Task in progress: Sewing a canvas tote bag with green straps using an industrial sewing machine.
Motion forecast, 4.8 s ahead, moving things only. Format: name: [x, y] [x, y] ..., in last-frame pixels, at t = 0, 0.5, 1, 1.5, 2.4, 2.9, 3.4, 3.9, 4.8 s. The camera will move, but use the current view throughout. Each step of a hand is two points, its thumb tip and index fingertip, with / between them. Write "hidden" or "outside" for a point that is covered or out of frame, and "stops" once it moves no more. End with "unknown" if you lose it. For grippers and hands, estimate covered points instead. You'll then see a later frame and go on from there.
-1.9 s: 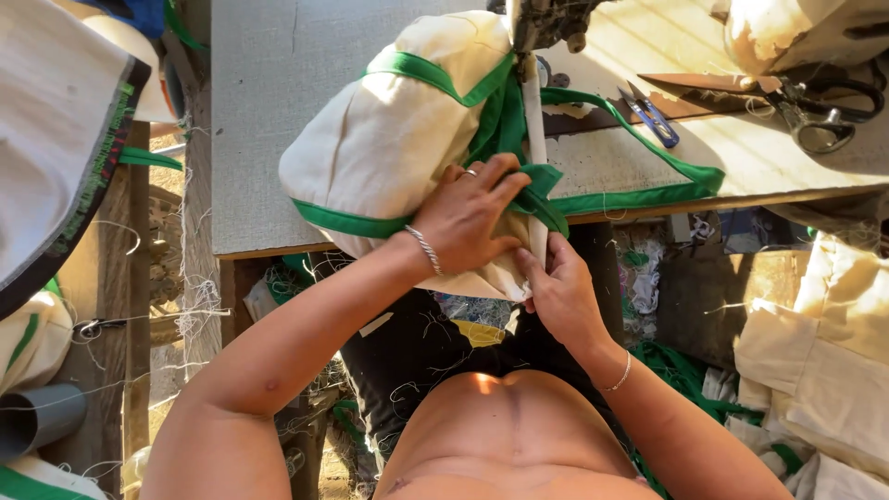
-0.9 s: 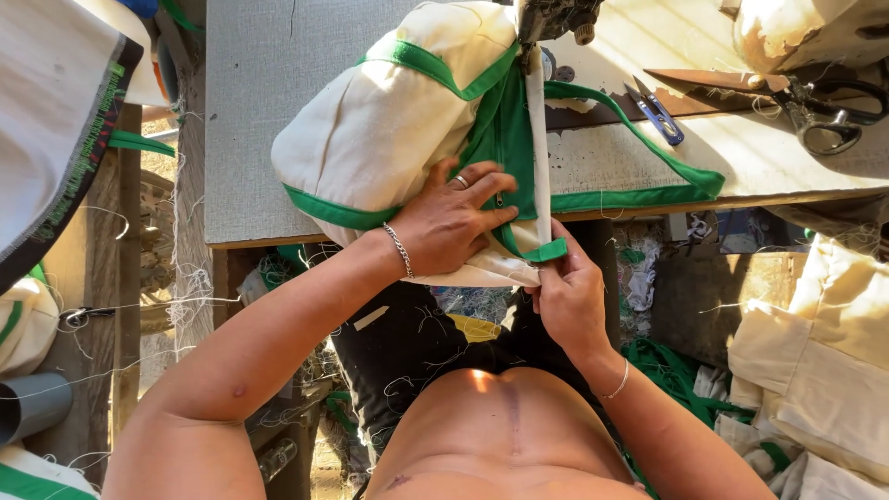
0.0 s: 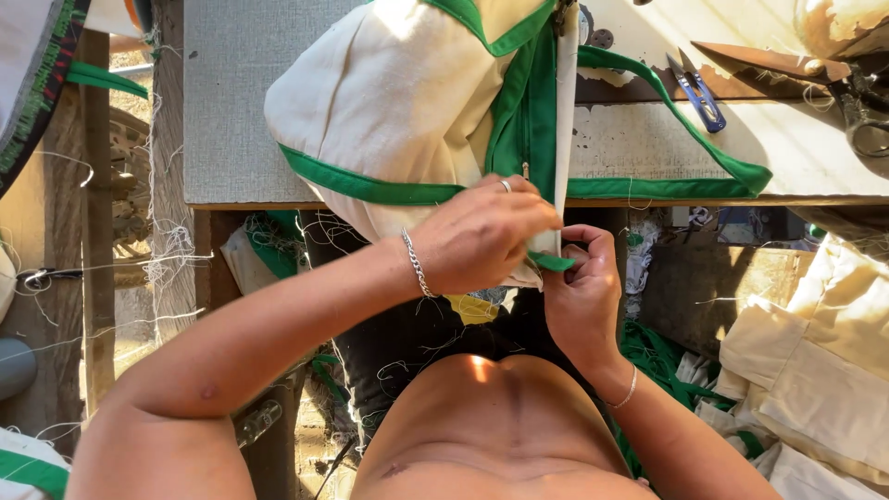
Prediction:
cream canvas tote bag with green straps: [431, 118] [440, 112] [441, 112] [434, 119] [440, 100] [441, 105] [436, 106] [434, 98] [425, 105]
left hand: [520, 229]/[554, 227] [534, 224]/[526, 204] [538, 236]/[529, 224] [538, 245]/[525, 241] [511, 222]/[542, 176] [527, 237]/[560, 191] [522, 238]/[555, 192] [518, 243]/[552, 193] [543, 139]/[553, 72]
right hand: [545, 254]/[565, 235] [576, 244]/[555, 240] [550, 214]/[543, 226] [543, 212]/[541, 244] [540, 229]/[531, 217] [550, 233]/[538, 222] [545, 229]/[529, 224] [591, 82]/[612, 26] [535, 195]/[535, 149]

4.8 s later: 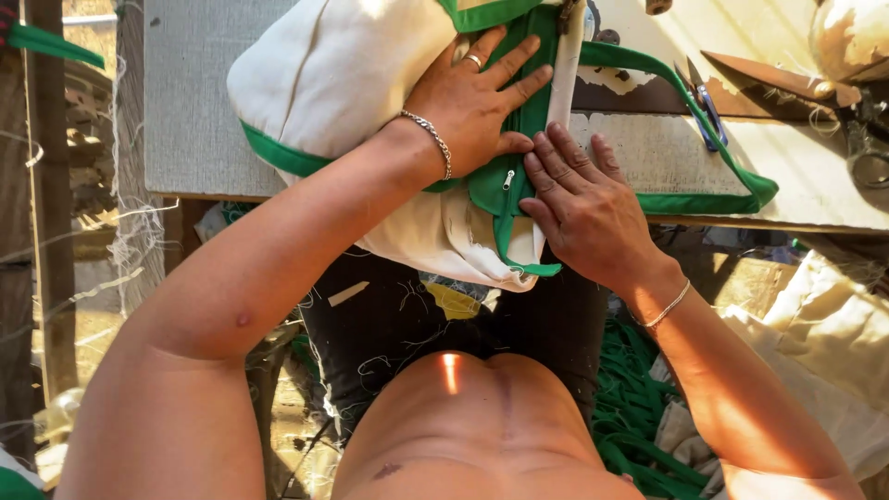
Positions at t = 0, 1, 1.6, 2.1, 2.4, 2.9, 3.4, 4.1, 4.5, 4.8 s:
cream canvas tote bag with green straps: [410, 97] [429, 46] [450, 29] [437, 28] [434, 27] [451, 74] [438, 85] [405, 104] [427, 88] [428, 78]
left hand: [535, 141]/[551, 69] [532, 106]/[549, 59] [519, 267]/[532, 186] [500, 214]/[492, 166] [479, 193]/[461, 172] [494, 289]/[482, 319] [506, 322]/[495, 319] [486, 275]/[465, 288] [541, 221]/[535, 175] [502, 203]/[525, 146]
right hand: [522, 203]/[525, 154] [533, 165]/[535, 118] [574, 226]/[563, 203] [512, 241]/[521, 219] [518, 201]/[515, 199] [557, 223]/[547, 208] [546, 268]/[526, 259] [496, 262]/[483, 249] [533, 274]/[529, 273] [512, 271]/[501, 257]

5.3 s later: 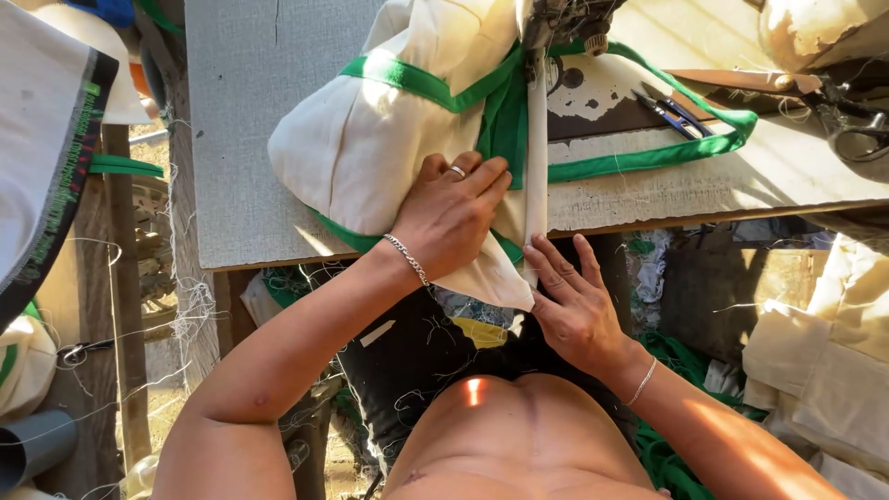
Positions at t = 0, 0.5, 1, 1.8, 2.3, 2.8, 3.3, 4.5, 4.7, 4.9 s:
cream canvas tote bag with green straps: [420, 132] [414, 141] [410, 144] [412, 149] [402, 154] [421, 157] stops
left hand: [488, 214]/[510, 176] [483, 244]/[522, 203] [502, 216]/[513, 201] [497, 234]/[513, 183] [502, 238]/[531, 192] [323, 79]/[330, 117] [315, 131]/[292, 111] [512, 229]/[533, 185] [514, 237]/[535, 196] [513, 243]/[520, 174]
right hand: [520, 292]/[512, 283] [518, 297]/[512, 290] [517, 294]/[516, 292] [510, 298]/[506, 288] [517, 307]/[508, 291] [533, 299]/[530, 300] [546, 300]/[540, 295] [526, 299]/[521, 289] [538, 296]/[527, 287] [536, 296]/[523, 286]

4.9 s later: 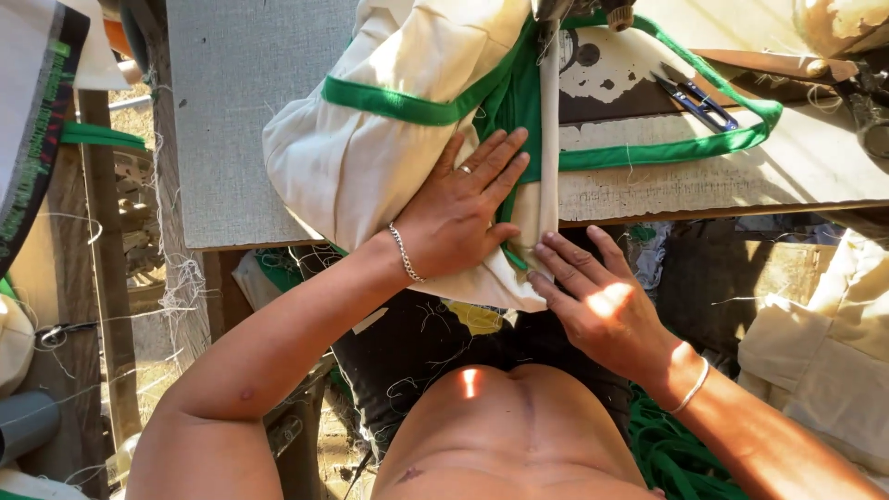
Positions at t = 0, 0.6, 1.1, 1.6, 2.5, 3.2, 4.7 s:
cream canvas tote bag with green straps: [420, 139] [418, 139] [413, 138] [405, 153] [401, 158] [401, 149] [430, 135]
left hand: [519, 231]/[531, 158] [520, 227]/[543, 175] [524, 224]/[550, 170] [536, 226]/[550, 168] [525, 261]/[513, 259] [510, 283]/[519, 295] [550, 262]/[540, 185]
right hand: [542, 290]/[530, 279] [545, 292]/[531, 275] [536, 294]/[526, 281] [546, 283]/[541, 286] [537, 279]/[532, 276] [515, 255]/[500, 245] [562, 257]/[557, 262]

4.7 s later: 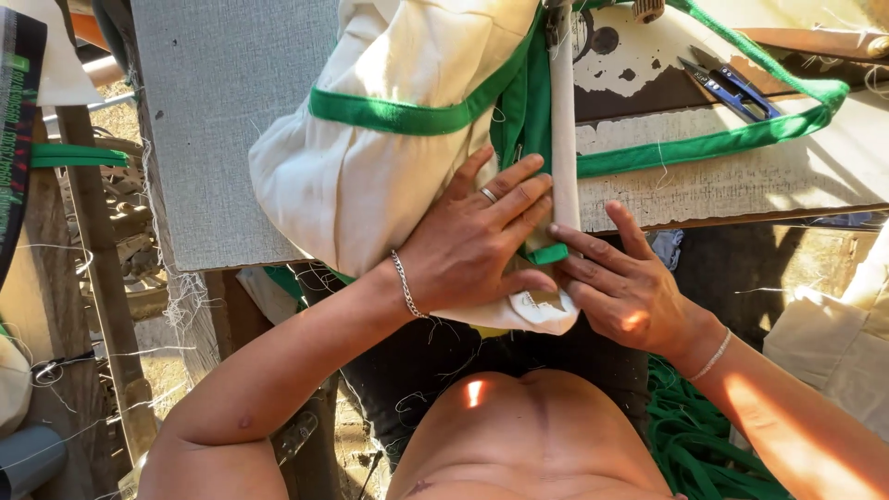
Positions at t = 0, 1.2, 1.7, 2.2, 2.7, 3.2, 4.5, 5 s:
cream canvas tote bag with green straps: [424, 150] [431, 145] [423, 144] [414, 146] [420, 153] [419, 148] [432, 111] [417, 146]
left hand: [562, 289]/[549, 199] [549, 281]/[561, 188] [545, 283]/[559, 190] [538, 280]/[554, 186] [539, 273]/[561, 192] [541, 284]/[559, 193] [556, 248]/[541, 159] [515, 157]/[538, 142]

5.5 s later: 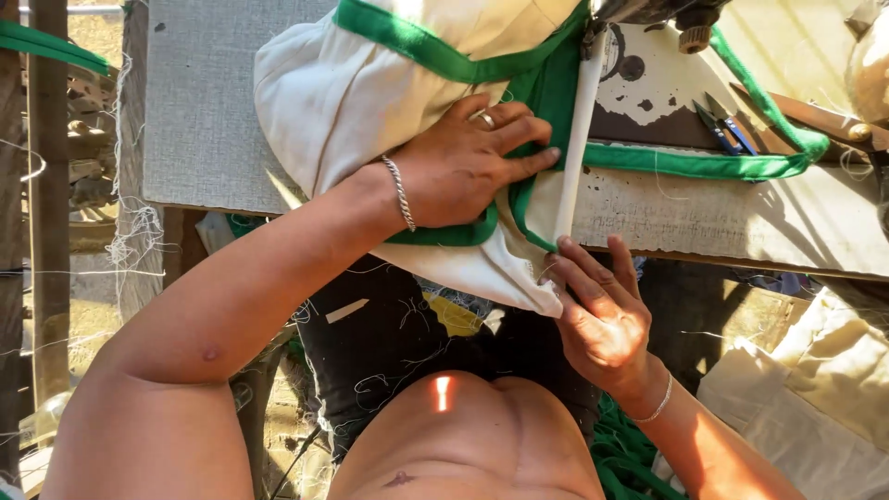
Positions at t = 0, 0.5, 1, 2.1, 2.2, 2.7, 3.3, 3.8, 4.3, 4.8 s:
cream canvas tote bag with green straps: [431, 118] [433, 110] [429, 121] [432, 109] [435, 115] [450, 91] [472, 1] outside outside [458, 100]
left hand: [506, 176]/[556, 152] [506, 186]/[556, 166] [509, 194]/[558, 181] [525, 210]/[555, 169] [535, 215]/[559, 171] [540, 197]/[567, 153] [553, 114]/[572, 86] [566, 32]/[559, 13] outside [566, 322]/[552, 308]
right hand: [559, 295]/[549, 293] [562, 299]/[540, 286] [549, 296]/[532, 284] [549, 298]/[534, 280] [552, 301]/[536, 279] [578, 296]/[546, 262] [573, 199]/[569, 197] [573, 137]/[573, 141] [558, 114]/[571, 124] [559, 293]/[536, 285]

